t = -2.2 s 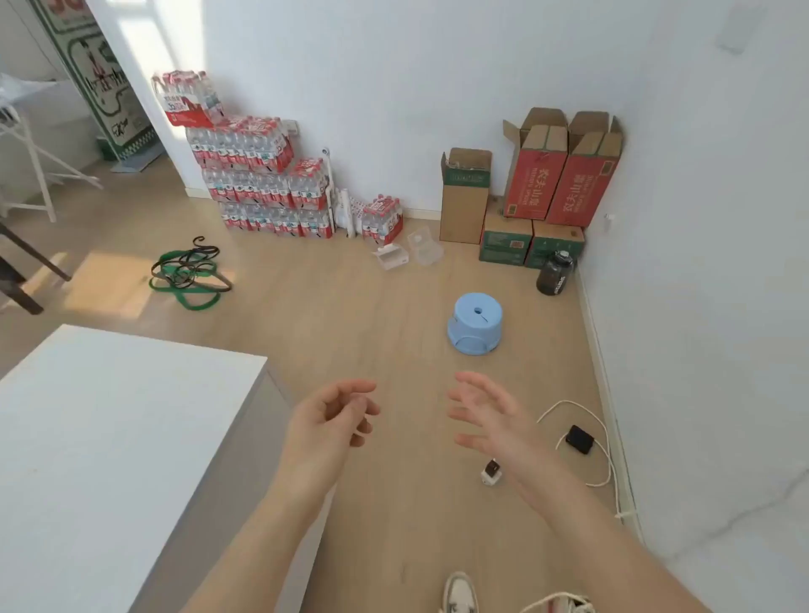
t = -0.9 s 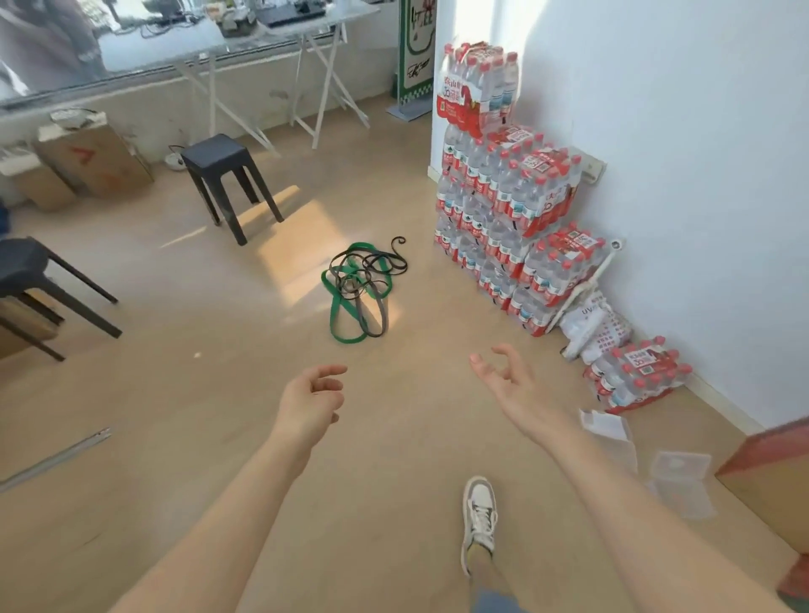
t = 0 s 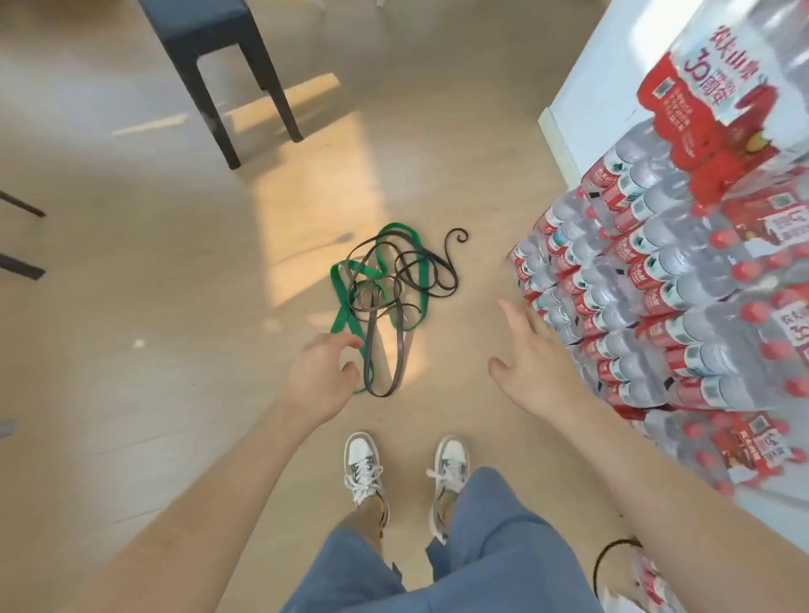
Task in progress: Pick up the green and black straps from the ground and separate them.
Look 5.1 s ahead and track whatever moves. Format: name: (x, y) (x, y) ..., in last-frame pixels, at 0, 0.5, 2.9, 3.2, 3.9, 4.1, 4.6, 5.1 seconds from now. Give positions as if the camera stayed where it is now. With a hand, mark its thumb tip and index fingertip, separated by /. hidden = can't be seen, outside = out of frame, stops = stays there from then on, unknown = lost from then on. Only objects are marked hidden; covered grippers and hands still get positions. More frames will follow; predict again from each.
green strap: (367, 288) (367, 288) (765, 72) outside outside outside outside outside
black strap: (398, 284) (398, 284) (801, 79) outside outside outside outside outside
left hand: (346, 359)/(360, 338) (391, 270)/(397, 262) unknown
right hand: (494, 359)/(502, 299) (476, 231)/(471, 200) outside outside outside outside outside outside

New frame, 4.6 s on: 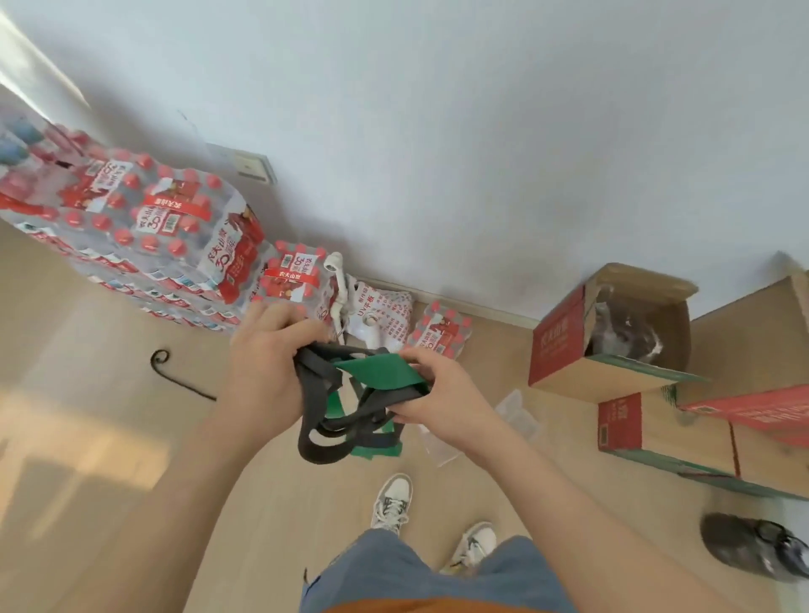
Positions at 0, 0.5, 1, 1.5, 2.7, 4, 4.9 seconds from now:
green strap: (375, 382) (435, 518) outside (447, 596) outside (421, 544) (407, 552)
black strap: (339, 404) (408, 573) outside outside outside (408, 598) (407, 605)
left hand: (325, 359)/(330, 360) (380, 579)/(382, 554) outside outside/(435, 604) outside (418, 559)/(402, 540) (416, 578)/(404, 559)
right hand: (384, 404)/(380, 366) (446, 510)/(405, 504) (475, 591)/(436, 581) (489, 580)/(462, 574) (514, 592)/(499, 581) (435, 526)/(420, 500) (426, 558)/(411, 534)

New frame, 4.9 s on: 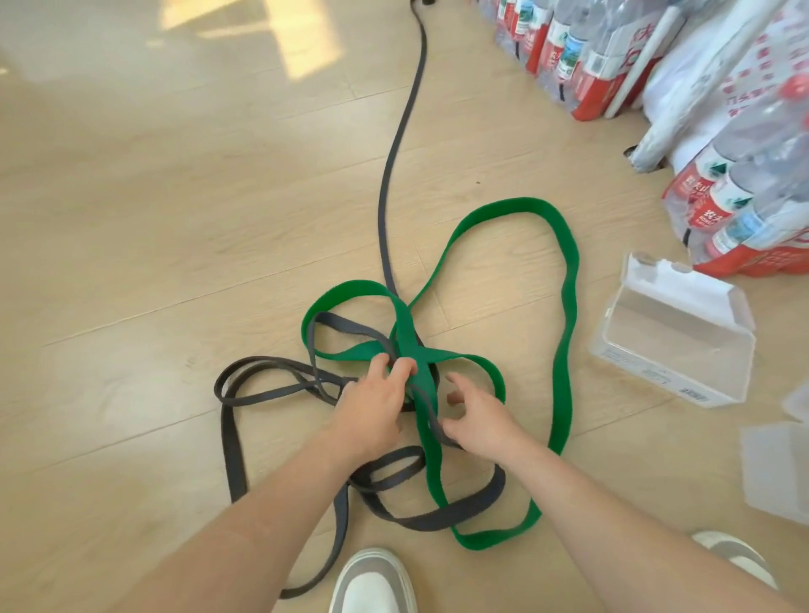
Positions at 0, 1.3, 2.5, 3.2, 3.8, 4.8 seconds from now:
green strap: (423, 360) (478, 324) (419, 398) stops
black strap: (341, 423) (181, 456) (119, 590) outside (208, 508) outside
left hand: (391, 414)/(407, 368) (19, 333)/(9, 327) outside outside (264, 451)/(280, 419) outside/(108, 586)
right hand: (435, 417)/(449, 368) (536, 339)/(538, 347) (206, 473)/(234, 451) outside (366, 440)/(344, 381) (69, 584)/outside

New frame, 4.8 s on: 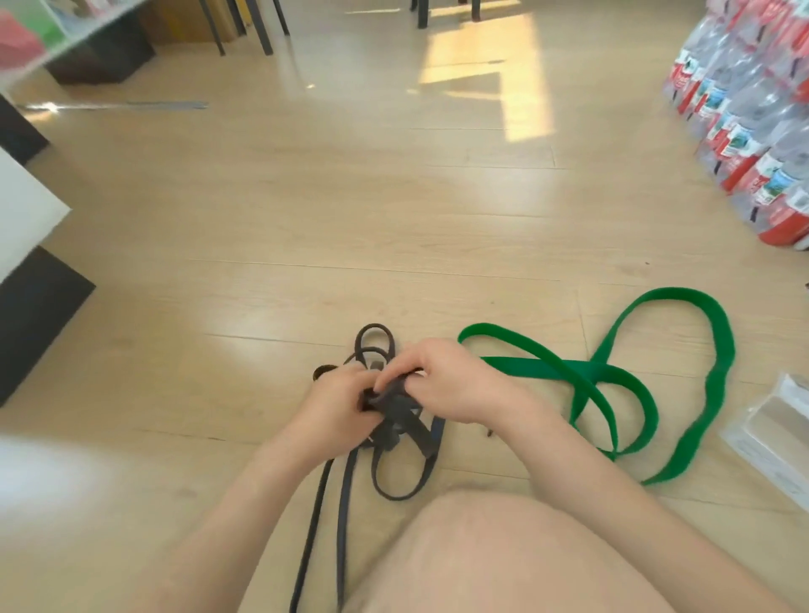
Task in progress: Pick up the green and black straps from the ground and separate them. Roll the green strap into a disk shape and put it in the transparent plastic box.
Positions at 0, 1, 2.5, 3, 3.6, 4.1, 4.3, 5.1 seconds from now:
green strap: (600, 377) (597, 366) (716, 374) (674, 375) outside hidden hidden outside
black strap: (386, 417) (370, 380) hidden hidden hidden hidden hidden hidden
left hand: (369, 409)/(403, 395) (355, 422)/(376, 396) (583, 341)/(586, 347) (483, 319)/(500, 307) (715, 331)/(722, 292) unknown
right hand: (410, 377)/(370, 384) (568, 411)/(582, 343) (719, 472)/(764, 451) (679, 494)/(674, 487) outside unknown

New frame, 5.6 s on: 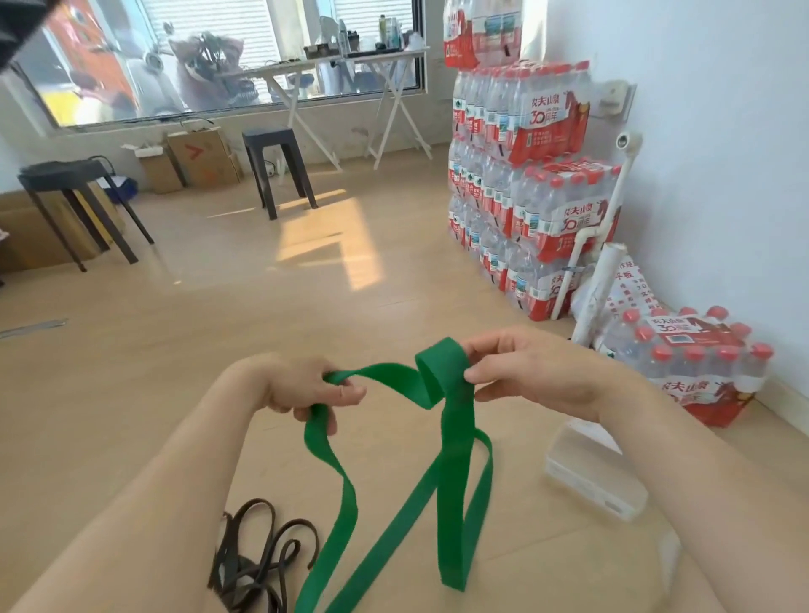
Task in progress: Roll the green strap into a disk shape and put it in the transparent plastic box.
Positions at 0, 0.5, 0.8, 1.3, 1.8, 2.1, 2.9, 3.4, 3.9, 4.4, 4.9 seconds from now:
green strap: (436, 436) (453, 403) (489, 439) (469, 422) (470, 427) (461, 430) (455, 432) (463, 428) (475, 432) (454, 427) (470, 426)
left hand: (368, 387)/(352, 400) (372, 438)/(387, 433) (412, 401)/(421, 381) (464, 307)/(479, 303) (457, 309)/(463, 298) (444, 305)/(455, 300) (425, 313)/(437, 306) (445, 326)/(449, 318) (444, 332)/(457, 320) (436, 328)/(446, 313) (449, 340)/(444, 319)
right hand: (468, 376)/(438, 380) (542, 313)/(504, 292) (513, 319)/(483, 300) (470, 305)/(471, 279) (455, 320)/(459, 307) (452, 318)/(450, 304) (449, 324)/(445, 322) (452, 324)/(452, 312) (454, 331)/(457, 306) (445, 328)/(446, 317) (446, 326)/(445, 315)

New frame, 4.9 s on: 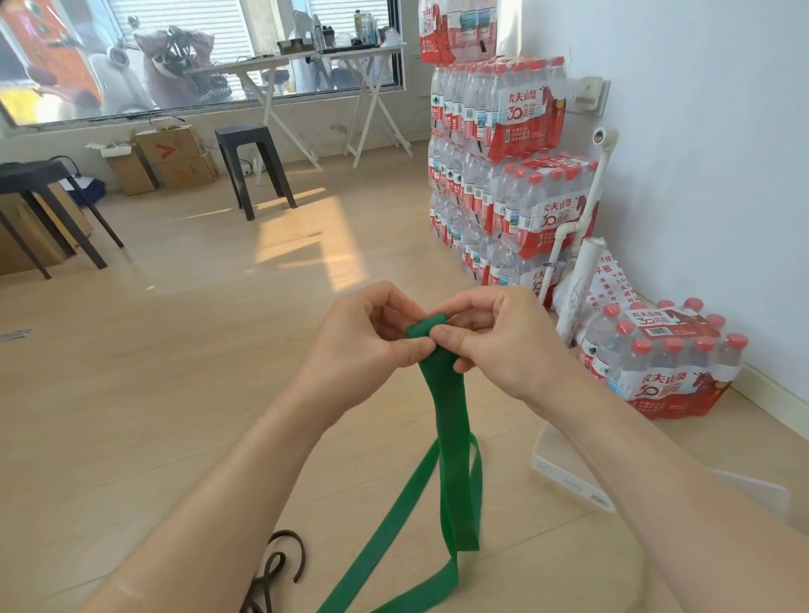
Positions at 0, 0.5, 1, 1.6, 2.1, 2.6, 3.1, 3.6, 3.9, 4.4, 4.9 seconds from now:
green strap: (453, 436) (447, 442) (450, 444) (435, 443) (436, 436) (452, 444) (455, 434) (450, 425) (446, 421) (443, 414) (444, 411)
left hand: (428, 346)/(422, 325) (410, 341)/(421, 331) (422, 362)/(411, 336) (414, 332)/(416, 324) (423, 342)/(413, 328) (445, 411)/(456, 358) (432, 393)/(427, 358) (435, 392)/(437, 335) (431, 387)/(437, 339) (406, 357)/(406, 336) (419, 349)/(416, 300)
right hand: (426, 332)/(424, 320) (413, 324)/(410, 341) (423, 342)/(419, 331) (414, 326)/(414, 337) (421, 342)/(426, 320) (428, 377)/(411, 346) (426, 370)/(409, 371) (424, 350)/(414, 363) (417, 345)/(408, 371) (402, 366)/(389, 319) (411, 325)/(397, 313)

